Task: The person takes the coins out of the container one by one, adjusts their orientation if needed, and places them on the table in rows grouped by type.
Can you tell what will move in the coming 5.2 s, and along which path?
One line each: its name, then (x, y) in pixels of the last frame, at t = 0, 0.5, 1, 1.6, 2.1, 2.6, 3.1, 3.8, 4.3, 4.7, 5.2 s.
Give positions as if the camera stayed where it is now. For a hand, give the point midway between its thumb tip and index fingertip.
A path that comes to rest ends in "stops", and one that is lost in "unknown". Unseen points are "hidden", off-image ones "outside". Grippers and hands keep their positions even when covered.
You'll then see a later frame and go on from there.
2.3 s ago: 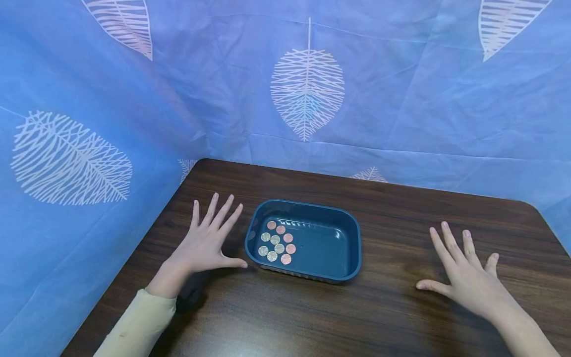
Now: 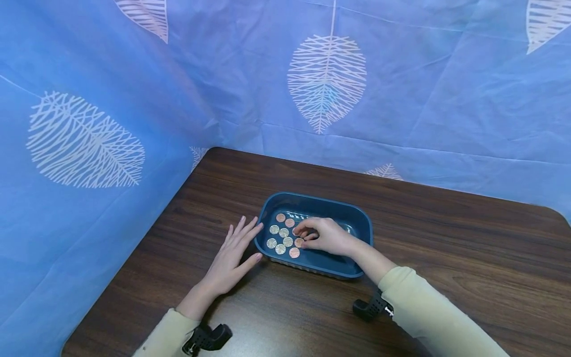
copper coin: (299, 243) (300, 244) (300, 245) (304, 247) (303, 241) (331, 225) (378, 229) (382, 239) stops
right hand: (303, 239) (304, 243) (306, 245) (309, 245) (307, 239) (339, 222) (386, 224) (389, 236) (390, 236) (390, 233) (367, 215)

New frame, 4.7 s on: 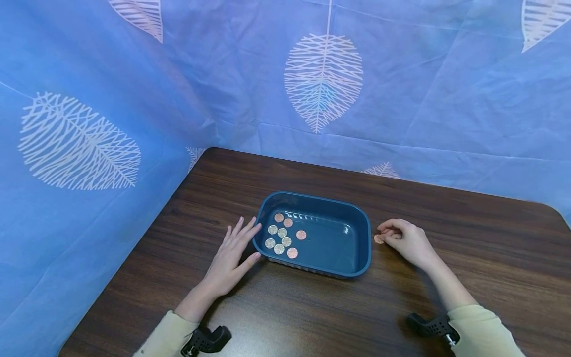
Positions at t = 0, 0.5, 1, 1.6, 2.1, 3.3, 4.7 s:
copper coin: (301, 235) (301, 235) (301, 235) (301, 235) (301, 234) (305, 239) (340, 226)
right hand: (388, 232) (364, 214) (324, 217) (309, 232) (307, 233) (309, 240) (345, 223)

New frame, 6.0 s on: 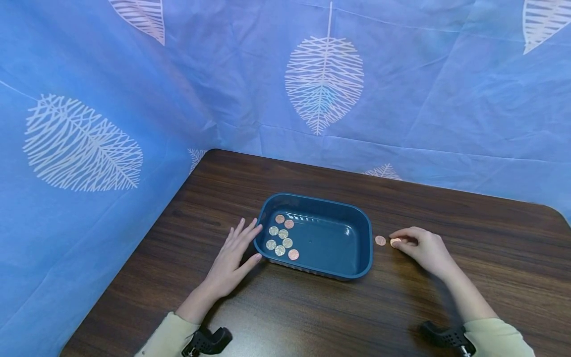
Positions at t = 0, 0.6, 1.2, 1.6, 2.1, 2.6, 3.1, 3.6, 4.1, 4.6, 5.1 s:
copper coin: (294, 255) (294, 255) (294, 255) (294, 255) (294, 255) (294, 255) (293, 256) (294, 257) (296, 256) (293, 250) (312, 235)
right hand: (399, 241) (399, 243) (385, 224) (340, 224) (302, 234) (298, 249) (298, 255) (300, 258) (303, 256) (298, 249) (317, 235)

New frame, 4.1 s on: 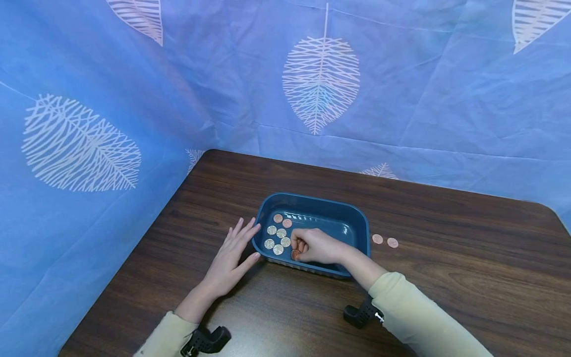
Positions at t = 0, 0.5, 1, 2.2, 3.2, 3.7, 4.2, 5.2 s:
copper coin: (295, 255) (292, 248) (310, 233) (391, 233) (407, 245) stops
right hand: (301, 254) (296, 247) (316, 233) (399, 230) (412, 242) (413, 242) (414, 243) (363, 216)

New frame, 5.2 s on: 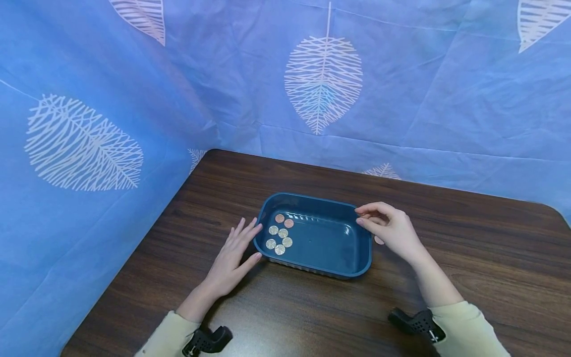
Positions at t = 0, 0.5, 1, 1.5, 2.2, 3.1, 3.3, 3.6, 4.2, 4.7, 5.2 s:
gold coin: (287, 242) (287, 242) (287, 242) (288, 243) (292, 251) (293, 252) (294, 252) (294, 250) (295, 243) (293, 234) (319, 228)
right hand: (365, 216) (314, 222) (294, 235) (292, 244) (296, 252) (299, 254) (299, 254) (300, 251) (303, 240) (302, 231) (326, 224)

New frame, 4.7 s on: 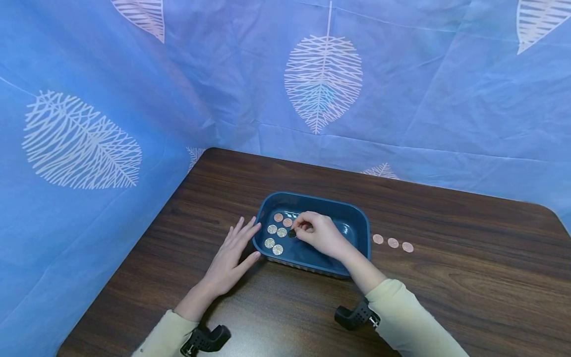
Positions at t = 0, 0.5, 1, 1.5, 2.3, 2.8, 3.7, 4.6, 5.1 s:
gold coin: (293, 233) (318, 227) (359, 225) (381, 245) (377, 255) stops
right hand: (301, 230) (326, 223) (371, 221) (390, 241) (386, 251) (386, 251) (359, 221) (286, 231) (283, 243)

